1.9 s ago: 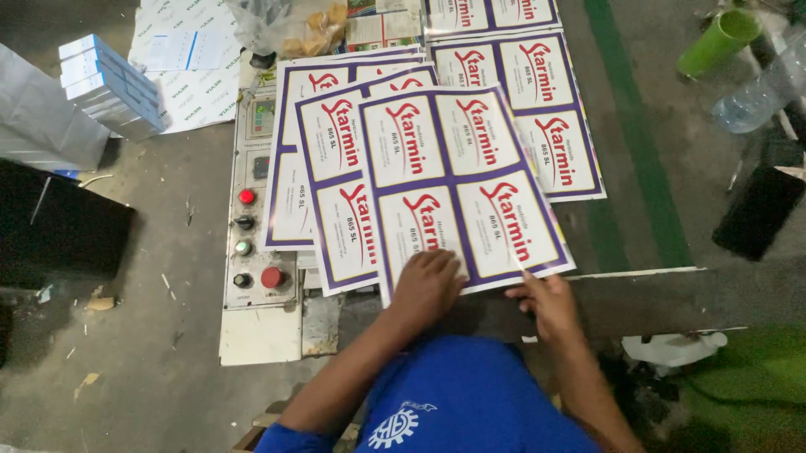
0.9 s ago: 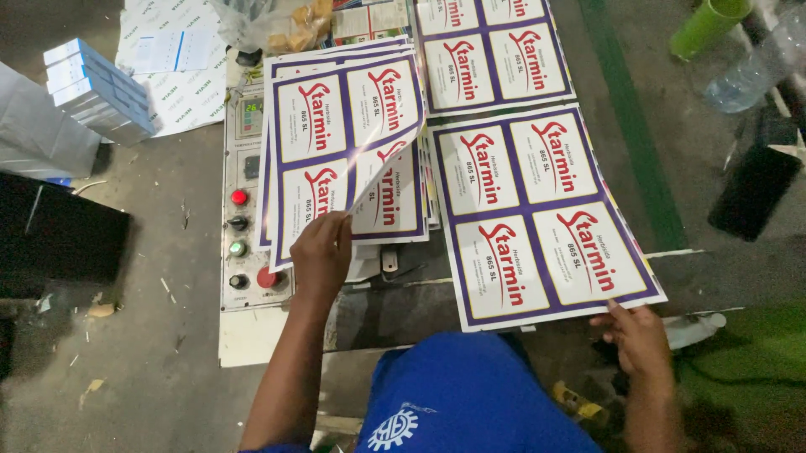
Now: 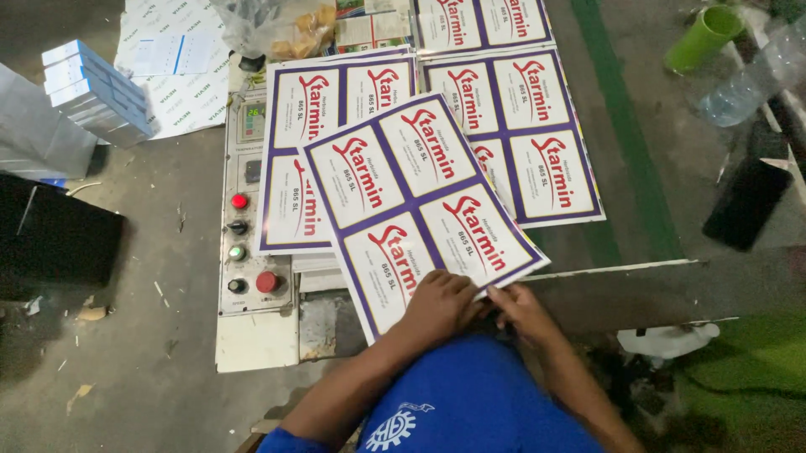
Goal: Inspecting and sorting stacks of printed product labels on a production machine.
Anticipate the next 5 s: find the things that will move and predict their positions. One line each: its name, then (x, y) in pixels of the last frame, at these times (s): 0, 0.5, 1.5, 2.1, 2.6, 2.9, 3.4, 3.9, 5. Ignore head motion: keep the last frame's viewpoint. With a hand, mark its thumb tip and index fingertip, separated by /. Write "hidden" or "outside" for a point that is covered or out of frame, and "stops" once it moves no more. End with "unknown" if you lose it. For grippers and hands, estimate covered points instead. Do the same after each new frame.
purple Starmin label sheet: (413, 208) (514, 201) (536, 199) (514, 137) stops
purple Starmin label sheet: (330, 123) (330, 123) (350, 148) (330, 150) (415, 214) (461, 217) (531, 215) (525, 187) outside
purple Starmin label sheet: hidden hidden hidden hidden (319, 160) (319, 160) (336, 143) (340, 147) (389, 206)
left hand: (477, 303)/(472, 292) (401, 253)/(393, 221) (368, 210)/(359, 215) (340, 196)/(335, 196) (479, 305)/(473, 286) (413, 257)/(405, 237) (372, 231)/(369, 234) (376, 231)/(373, 229) (453, 291)/(452, 280)
right hand: (492, 292)/(484, 287) (571, 290)/(568, 284) (579, 282)/(577, 277) (569, 257)/(569, 248) (494, 283)/(484, 281) (552, 286)/(547, 284) (614, 303)/(610, 297) (595, 271)/(593, 267) (482, 277)/(474, 273)

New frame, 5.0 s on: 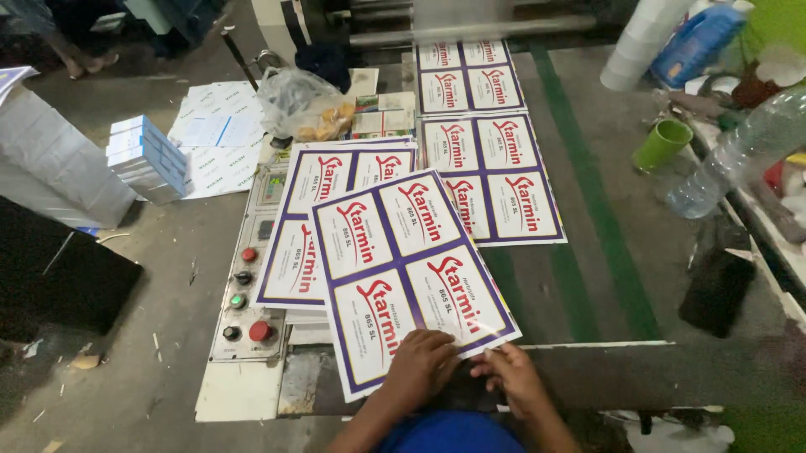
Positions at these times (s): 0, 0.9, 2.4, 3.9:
purple Starmin label sheet: (405, 271) (493, 258) (507, 164) (507, 164)
purple Starmin label sheet: (302, 220) (335, 205) (433, 261) (517, 217)
purple Starmin label sheet: hidden hidden (330, 223) (372, 228)
left hand: (457, 362)/(456, 351) (363, 291)/(361, 290) (431, 324)/(430, 311) (382, 299)/(380, 294)
right hand: (486, 353)/(478, 348) (561, 353)/(555, 347) (539, 336)/(533, 335) (594, 281)/(589, 280)

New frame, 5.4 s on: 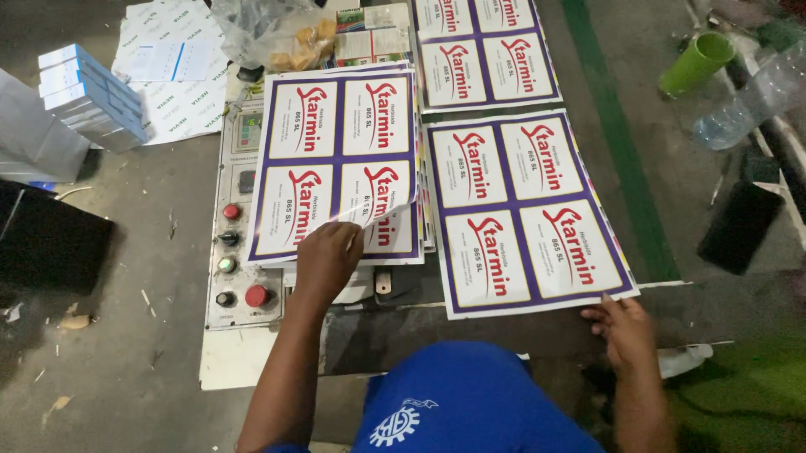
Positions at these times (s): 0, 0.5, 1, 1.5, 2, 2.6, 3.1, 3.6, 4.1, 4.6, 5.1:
purple Starmin label sheet: (520, 208) outside outside outside outside outside outside outside outside hidden hidden
purple Starmin label sheet: (338, 164) (337, 167) (400, 206) (509, 215) (516, 213) (467, 152) stops
purple Starmin label sheet: hidden hidden (295, 173) (295, 173) (337, 153) (339, 190) (363, 213) (507, 219) (518, 241) (484, 194) (449, 59)
purple Starmin label sheet: hidden hidden hidden hidden hidden (176, 182) (176, 182) (176, 182) (229, 192) (286, 190) (297, 227)
left hand: (361, 234)/(357, 233) (378, 254)/(375, 250) (461, 300)/(455, 288) (381, 270)/(372, 238) (356, 227)/(352, 227) (397, 272)/(392, 268) (450, 307)/(443, 298) (382, 292)/(375, 261) (352, 260)/(349, 267) (347, 261)/(344, 257) (405, 295)/(403, 289)
right hand: (606, 299)/(601, 291) (572, 265)/(568, 257) (495, 286)/(486, 283) (603, 302)/(602, 296) (604, 308)/(603, 301) (564, 278)/(561, 272) (494, 278)/(489, 276) (619, 298)/(617, 290) (638, 331)/(634, 322) (569, 268)/(567, 262) (496, 282)/(491, 273)

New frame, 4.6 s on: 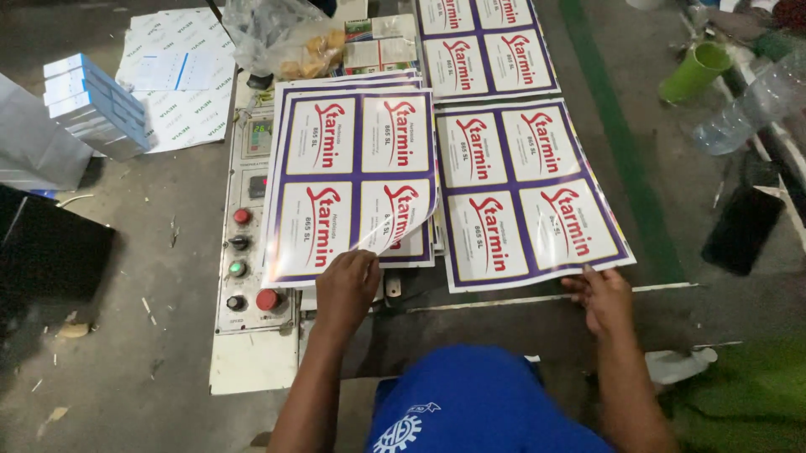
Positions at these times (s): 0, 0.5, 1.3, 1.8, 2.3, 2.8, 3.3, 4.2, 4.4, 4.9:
purple Starmin label sheet: (520, 189) (522, 50) (522, 50) (522, 50) (522, 50) hidden hidden hidden hidden hidden
purple Starmin label sheet: (358, 179) (392, 206) (527, 217) (533, 219) (525, 176) (500, 38) stops
purple Starmin label sheet: hidden (289, 172) (289, 172) (345, 157) (371, 181) (408, 211) (410, 209) (516, 202) (512, 185) outside
purple Starmin label sheet: hidden hidden hidden hidden hidden (297, 174) (297, 174) (297, 174) (346, 170) (378, 193)
left hand: (375, 262)/(371, 258) (432, 295)/(430, 288) (389, 271)/(384, 245) (363, 240)/(361, 237) (387, 269)/(385, 265) (470, 311)/(467, 299) (408, 284)/(403, 271) (374, 269)/(368, 255) (368, 258)/(364, 257) (426, 290)/(423, 284)
right hand: (587, 267)/(584, 261) (516, 282)/(510, 274) (604, 312)/(600, 305) (603, 318)/(600, 309) (584, 272)/(577, 268) (493, 298)/(486, 295) (486, 277)/(483, 279) (580, 284)/(577, 280) (574, 260)/(571, 259) (494, 290)/(484, 278)

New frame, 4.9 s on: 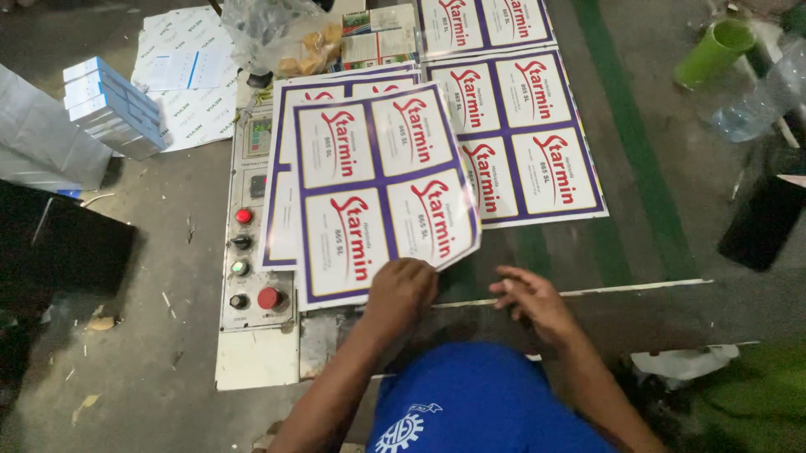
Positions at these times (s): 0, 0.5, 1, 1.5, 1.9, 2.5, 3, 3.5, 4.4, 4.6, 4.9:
purple Starmin label sheet: (382, 186) (426, 175) (418, 169) (525, 168) (527, 159) (507, 96) (507, 96) (507, 96) (507, 96) (507, 96) hidden
stack of purple Starmin label sheets: (346, 166) (346, 166) (346, 166) (346, 166) (361, 150) (360, 151) (360, 151) (360, 151) (373, 178) (336, 147) (314, 122)
left hand: (434, 284)/(431, 277) (415, 261)/(409, 251) (413, 266)/(400, 249) (388, 257)/(383, 239) (381, 238)/(373, 241) (342, 230)/(328, 222) (261, 247)/(253, 246) (288, 241)/(272, 250) (332, 238)/(318, 230) (303, 222)/(285, 210) (285, 192)/(278, 198)
right hand: (507, 284)/(498, 272) (522, 277)/(510, 272) (492, 252)/(481, 253) (586, 259)/(581, 257) (582, 244)/(578, 243) (556, 215)/(549, 208) (552, 252)/(546, 245) (550, 283)/(548, 275) (504, 245)/(507, 236) (462, 223)/(471, 211) (429, 207)/(439, 201)

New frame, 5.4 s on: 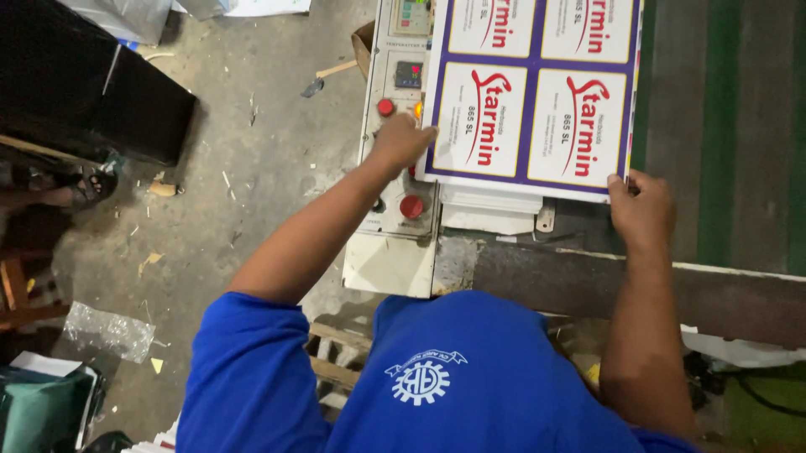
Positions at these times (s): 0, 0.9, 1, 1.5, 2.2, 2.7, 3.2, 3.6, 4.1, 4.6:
stack of purple Starmin label sheets: (535, 68) (540, 65) (543, 66) (542, 72) (537, 64) (543, 55) (545, 48) (553, 54) (609, 130) (609, 211)
left hand: (433, 132)/(419, 141) (436, 125)/(424, 132) (436, 122)/(426, 129) (444, 114)/(439, 128) (424, 141)/(425, 154) (430, 145)/(427, 153) (431, 145)/(429, 151) (435, 145)/(432, 149) (442, 196)/(430, 227) (470, 235)/(467, 239)
right hand: (614, 178)/(624, 176) (611, 180)/(628, 177) (614, 178)/(625, 177) (652, 142)/(625, 139) (608, 136)/(614, 142) (609, 151)/(629, 157) (663, 97)/(631, 118) (631, 108)/(612, 118) (682, 216)/(661, 191) (683, 280)/(662, 260)

